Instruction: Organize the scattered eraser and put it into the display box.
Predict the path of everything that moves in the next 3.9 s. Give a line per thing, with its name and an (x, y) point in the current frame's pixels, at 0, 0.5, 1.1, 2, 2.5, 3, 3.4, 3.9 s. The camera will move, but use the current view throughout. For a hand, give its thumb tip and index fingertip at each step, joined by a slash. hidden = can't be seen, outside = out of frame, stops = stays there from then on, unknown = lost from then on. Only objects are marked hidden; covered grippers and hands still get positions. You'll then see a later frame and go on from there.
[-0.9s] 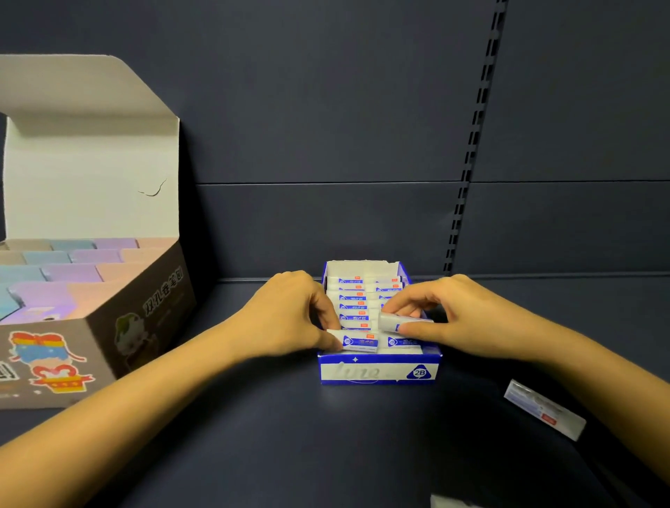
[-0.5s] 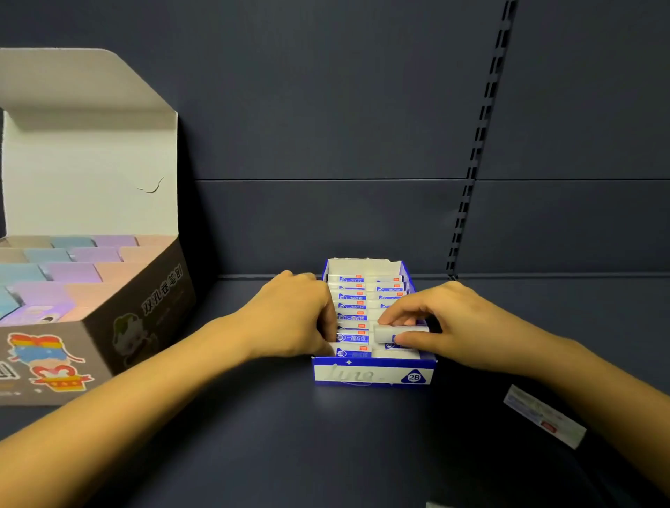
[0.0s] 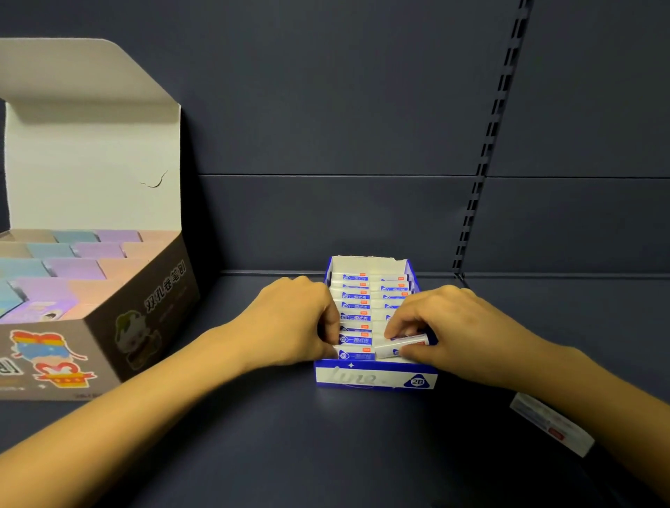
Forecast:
white eraser with blue label: (552, 424) (552, 424) (552, 424) (537, 404) (516, 386) (466, 335) (418, 326) (406, 318)
white eraser with blue label: outside outside outside outside outside (369, 292) (339, 285) (340, 314)
left hand: (348, 345)/(341, 337) (347, 347)/(341, 342) (363, 321)/(357, 323) outside/(487, 507) outside/(475, 505) (369, 304)/(387, 311) (357, 301)/(356, 289) (343, 332)/(339, 308)
right hand: (386, 350)/(373, 327) (386, 356)/(386, 340) (419, 317)/(398, 308) (508, 404)/(516, 395) (499, 377)/(477, 343) (465, 348)/(462, 323) (410, 338)/(410, 317) (398, 326)/(386, 302)

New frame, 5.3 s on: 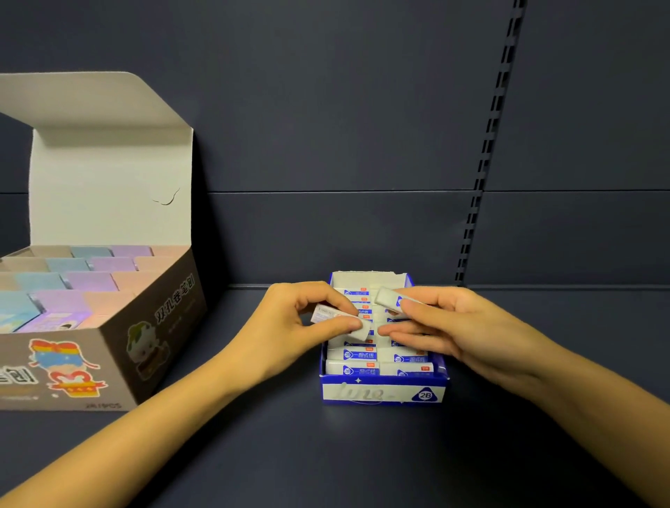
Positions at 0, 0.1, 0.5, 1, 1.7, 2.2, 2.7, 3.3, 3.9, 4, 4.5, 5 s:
white eraser with blue label: (400, 303) (396, 304) (399, 303) (422, 304) (422, 337) (416, 353) (407, 362) (399, 373) (406, 369) (400, 369) stops
white eraser with blue label: (341, 322) (345, 322) (343, 328) (346, 322) (357, 354) (359, 368) (357, 374) (356, 373) (353, 367) (346, 367) stops
blue and white eraser display box: (379, 341) (379, 341) (379, 341) (379, 341) (379, 341) (379, 341) (379, 341) (379, 341) (379, 341) (379, 341) (368, 338) (323, 339)
left hand: (358, 323)/(360, 315) (360, 325)/(362, 314) (371, 339)/(372, 316) (364, 314)/(361, 287) (341, 362)/(342, 351) (340, 363)/(343, 366) (347, 372)/(351, 366) (351, 371)/(355, 368) (355, 358)/(360, 357) (343, 328)/(350, 326) (319, 314)/(319, 309) (265, 318)/(263, 324)
right hand: (392, 300)/(378, 298) (388, 300)/(372, 301) (392, 296)/(376, 294) (417, 297)/(403, 299) (410, 335)/(392, 315) (403, 357)/(384, 337) (399, 369)/(387, 354) (397, 369)/(393, 366) (395, 350)/(391, 354) (407, 325)/(405, 324) (412, 328)/(406, 313) (361, 327)/(358, 312)

